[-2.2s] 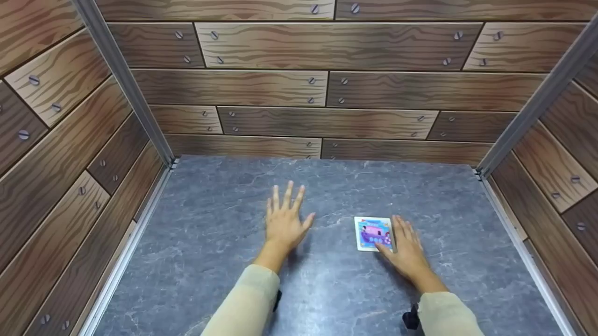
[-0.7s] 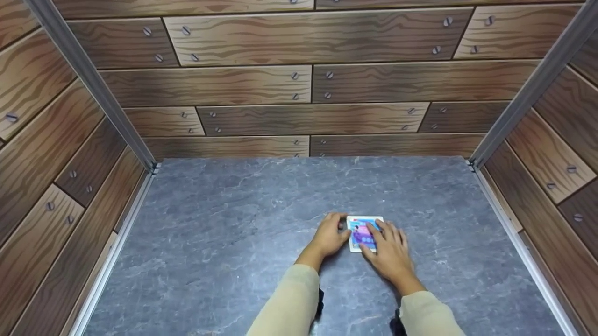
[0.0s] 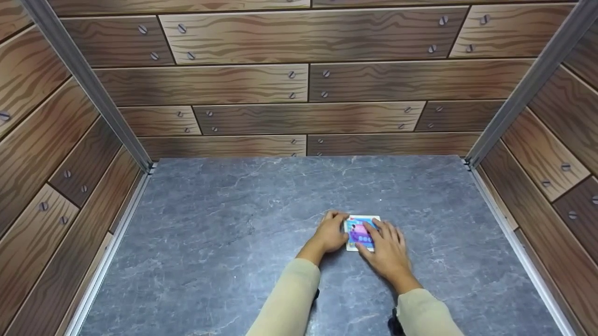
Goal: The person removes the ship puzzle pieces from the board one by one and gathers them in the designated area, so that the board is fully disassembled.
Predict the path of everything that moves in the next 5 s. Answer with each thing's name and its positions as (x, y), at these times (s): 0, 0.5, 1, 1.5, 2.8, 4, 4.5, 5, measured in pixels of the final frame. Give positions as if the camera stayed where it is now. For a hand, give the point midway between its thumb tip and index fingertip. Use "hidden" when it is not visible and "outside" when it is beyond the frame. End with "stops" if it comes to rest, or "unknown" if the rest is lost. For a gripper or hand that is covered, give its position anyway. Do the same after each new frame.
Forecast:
blue and white corner puzzle piece with red mark: (351, 223) (351, 223) (350, 223) (350, 222) (350, 221) (283, 221) stops
left hand: (354, 228) (354, 228) (355, 227) (356, 226) (354, 222) (290, 222) stops

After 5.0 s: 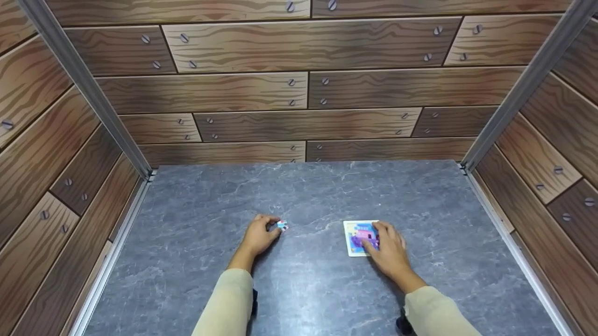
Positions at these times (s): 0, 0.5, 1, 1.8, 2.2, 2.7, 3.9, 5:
left hand: (290, 228) (291, 228) (290, 228) (289, 227) (288, 223) (336, 222) (361, 232) (363, 230)

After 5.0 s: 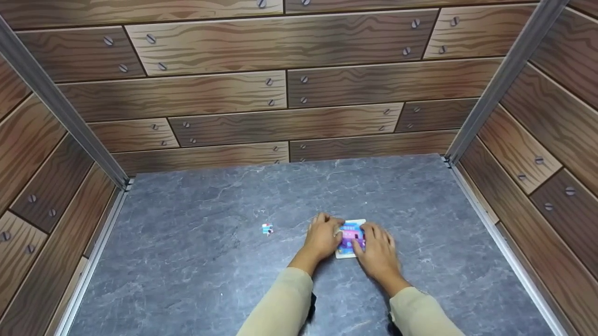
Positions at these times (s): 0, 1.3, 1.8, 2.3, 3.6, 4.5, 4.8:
blue and pink edge puzzle piece: (349, 227) (348, 227) (340, 222) (324, 218) (292, 224) stops
left hand: (350, 230) (353, 229) (346, 224) (329, 221) (298, 226) stops

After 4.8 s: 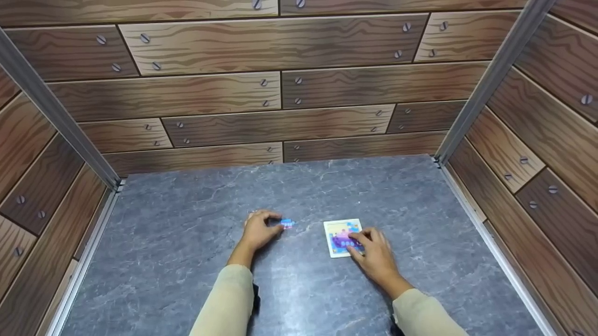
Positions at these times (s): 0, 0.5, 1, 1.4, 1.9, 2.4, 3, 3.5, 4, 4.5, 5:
left hand: (291, 225) (302, 212) (349, 223) (354, 224) (356, 225) (355, 226) (354, 228) (356, 226) (355, 227) (354, 230) (355, 233)

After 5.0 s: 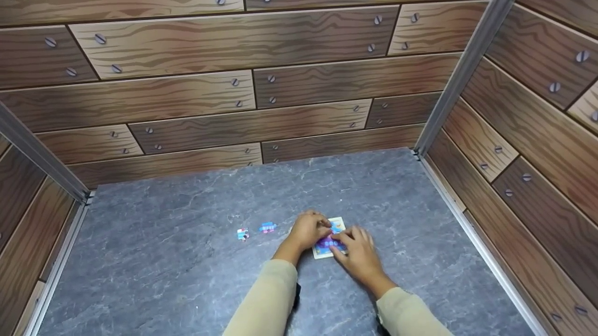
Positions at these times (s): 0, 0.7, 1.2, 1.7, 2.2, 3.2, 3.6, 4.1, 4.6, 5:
light blue corner puzzle piece: (335, 226) (331, 225) (331, 225) (322, 217) (291, 222) stops
left hand: (338, 232) (336, 227) (336, 226) (329, 219) (299, 223) (273, 225) (276, 237) (302, 239) (321, 238) (322, 239)

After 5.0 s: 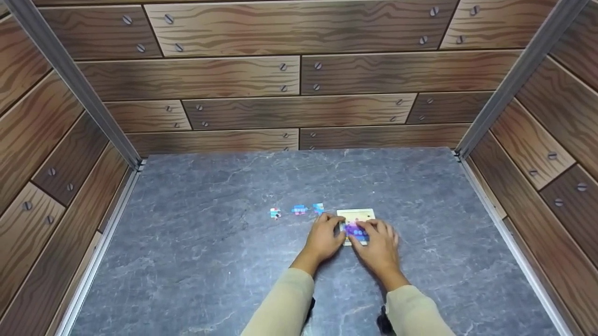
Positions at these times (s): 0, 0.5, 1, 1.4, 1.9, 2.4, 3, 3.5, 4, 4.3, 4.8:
purple and blue edge puzzle piece: (348, 228) (348, 228) (348, 228) (349, 227) (349, 227) (347, 224) (338, 221) (299, 237) (276, 234) stops
left hand: (351, 228) (351, 230) (352, 230) (352, 230) (355, 229) (351, 227) (344, 224) (305, 238) (284, 236) stops

